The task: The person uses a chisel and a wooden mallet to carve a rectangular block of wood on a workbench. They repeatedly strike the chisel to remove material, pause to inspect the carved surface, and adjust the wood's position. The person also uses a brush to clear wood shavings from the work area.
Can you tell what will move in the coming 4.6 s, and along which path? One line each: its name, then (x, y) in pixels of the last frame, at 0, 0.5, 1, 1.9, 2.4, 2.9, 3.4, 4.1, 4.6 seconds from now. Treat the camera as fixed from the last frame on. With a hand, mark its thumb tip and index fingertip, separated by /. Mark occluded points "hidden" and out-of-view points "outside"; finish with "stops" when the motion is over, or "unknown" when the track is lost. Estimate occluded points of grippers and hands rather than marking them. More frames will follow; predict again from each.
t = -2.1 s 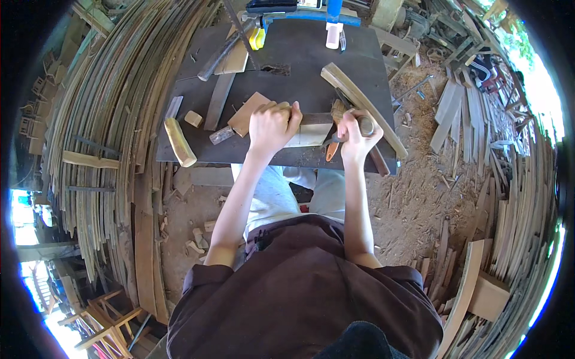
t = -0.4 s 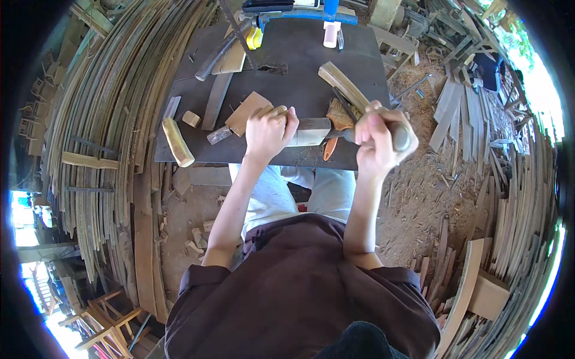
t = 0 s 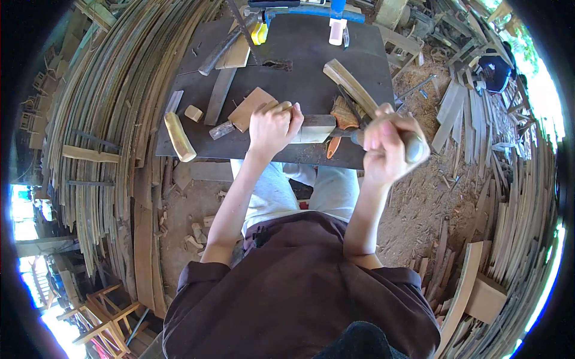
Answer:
square wooden block with pencil markings: (307, 128) (308, 129) (306, 126) (309, 129) (307, 128) (307, 126) (307, 126) (306, 127) (283, 125)
wide chisel with round wooden handle: (367, 138) (362, 138) (363, 135) (363, 137) (352, 133) (353, 132) (355, 134) (340, 131) (353, 150)
left hand: (296, 108)/(286, 124) (298, 109)/(286, 124) (297, 103)/(285, 118) (297, 108)/(287, 120) (296, 106)/(287, 119) (296, 105)/(287, 118) (296, 103)/(286, 116) (298, 108)/(289, 117) (310, 46)/(308, 32)
right hand: (381, 119)/(381, 126) (385, 120)/(379, 127) (389, 118)/(387, 129) (384, 119)/(381, 125) (359, 112)/(358, 115) (354, 111)/(354, 115) (365, 114)/(363, 119) (321, 127)/(331, 101) (307, 138)/(310, 120)

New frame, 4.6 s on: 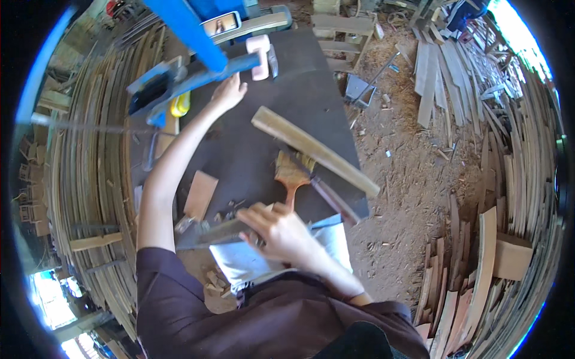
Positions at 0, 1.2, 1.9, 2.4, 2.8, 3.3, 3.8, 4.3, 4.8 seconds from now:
square wooden block with pencil markings: (220, 233) (234, 215) (236, 219) (239, 219) (240, 219) (235, 219) (225, 216) (232, 223) (226, 234)
wide chisel with round wooden handle: (301, 232) (296, 221) (284, 219) (287, 219) (290, 217) (328, 290) (327, 291) (324, 295) (323, 297)
left hand: (244, 85)/(237, 68) (247, 54)/(247, 34) (234, 233)/(207, 212) (227, 224)/(210, 214) (229, 228)/(212, 224) (233, 228)/(214, 211) (189, 235)/(195, 219) (189, 242)/(200, 223) (183, 248)/(196, 229)
right hand: (249, 236)/(246, 216) (262, 242)/(245, 217) (261, 225)/(262, 209) (263, 226)/(269, 211) (266, 216)/(273, 206) (329, 285)/(329, 278) (322, 295)/(329, 283) (321, 300)/(327, 290) (329, 312)/(335, 297)

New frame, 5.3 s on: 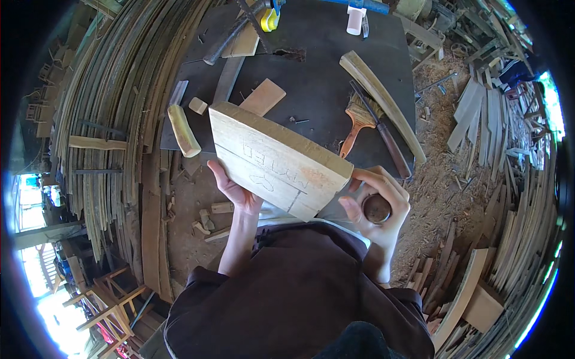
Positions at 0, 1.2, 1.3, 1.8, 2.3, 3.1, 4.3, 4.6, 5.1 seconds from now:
square wooden block with pencil markings: (275, 162) (288, 133) (289, 130) (275, 113) (277, 114) (315, 158) (278, 133) (284, 137) (291, 137)
wide chisel with round wooden handle: (375, 209) (395, 182) (394, 182) (395, 182) (392, 183) (370, 170) (334, 119) (364, 114) (368, 154)
left hand: (203, 168)/(232, 140) (231, 138)/(253, 126) (231, 135)/(253, 124) (225, 117)/(242, 108) (233, 116)/(244, 111) (288, 143)/(292, 131) (256, 133)/(252, 121) (258, 130)/(252, 121) (276, 122)/(256, 111)
right hand: (337, 201)/(353, 174) (377, 161)/(380, 169) (376, 161)/(379, 169) (376, 161)/(379, 169) (374, 164)/(376, 171) (346, 172)/(349, 161) (301, 120)/(308, 118) (337, 104)/(348, 116) (407, 153)/(390, 163)

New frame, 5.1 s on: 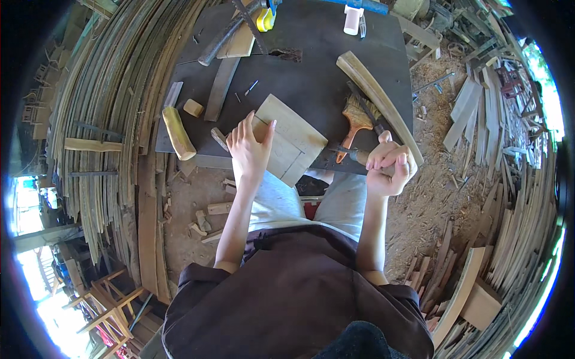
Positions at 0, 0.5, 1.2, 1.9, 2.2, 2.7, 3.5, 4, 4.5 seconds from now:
left hand: (271, 124)/(252, 113) (272, 124)/(252, 113) (271, 124)/(253, 114) (271, 123)/(253, 114) (270, 122)/(253, 113) (275, 116)/(255, 110) (352, 171)/(352, 143) (354, 163)/(355, 143) (352, 159)/(354, 142)
right hand: (405, 156)/(388, 167) (413, 158)/(395, 168) (415, 157)/(398, 167) (410, 154)/(395, 165) (397, 140)/(386, 152) (387, 134)/(380, 148) (378, 135)/(374, 145) (396, 157)/(405, 144) (388, 163)/(397, 151)

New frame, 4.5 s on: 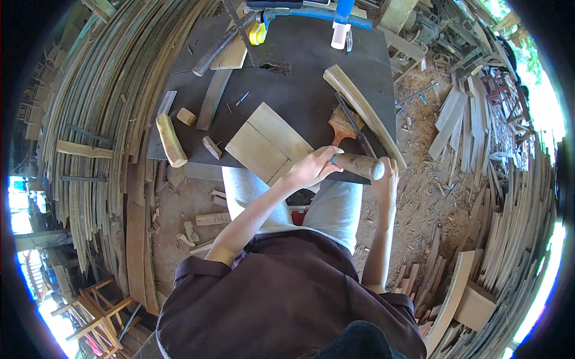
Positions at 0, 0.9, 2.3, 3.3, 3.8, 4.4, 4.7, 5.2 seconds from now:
wide chisel with round wooden handle: (346, 162) (343, 157) (342, 158) (339, 157) (351, 180) (352, 186) (350, 186) (359, 188)
long wooden stick mallet: (367, 113) (390, 118) (389, 188) (427, 184) (376, 128) stops
left hand: (337, 166)/(339, 150) (336, 165)/(336, 148) (335, 165)/(337, 148) (333, 166)/(335, 149) (345, 188)/(349, 170) (345, 194)/(351, 177) (343, 193)/(346, 175) (248, 140)/(232, 128)
right hand: (372, 170)/(381, 159) (396, 170)/(406, 173) (386, 241)/(392, 235) (391, 233)/(396, 232) (377, 160)/(390, 159) (365, 168)/(381, 144) (349, 189)/(353, 175) (357, 190)/(359, 179)

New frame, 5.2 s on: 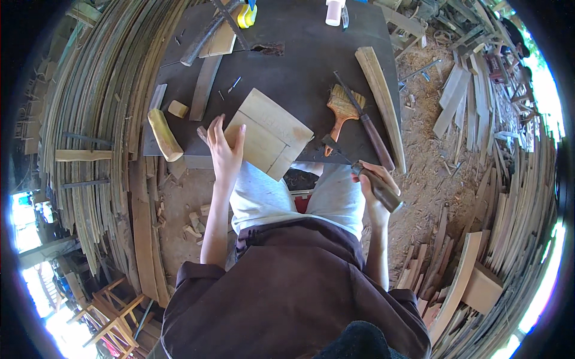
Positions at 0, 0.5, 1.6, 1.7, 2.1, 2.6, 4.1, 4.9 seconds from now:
square wooden block with pencil markings: (267, 134) (269, 134) (253, 155) (253, 158) (249, 161) (288, 145) (312, 152) (313, 130)
wide chisel with round wooden handle: (364, 172) (351, 179) (375, 193) (374, 196) (372, 199) (386, 212) (355, 155) (329, 190)
left hand: (243, 127)/(226, 116) (240, 118)/(233, 125) (203, 135)/(223, 128) (206, 134)/(227, 127) (213, 133)/(237, 126) (299, 168)/(312, 181) (297, 158)/(294, 168) (287, 159)/(298, 163)
right hand: (362, 175)/(364, 163) (344, 181)/(348, 167) (388, 218)/(391, 191) (389, 222)/(391, 193) (388, 223)/(387, 195) (367, 193)/(371, 180) (337, 154)/(348, 165) (319, 188)/(328, 178)

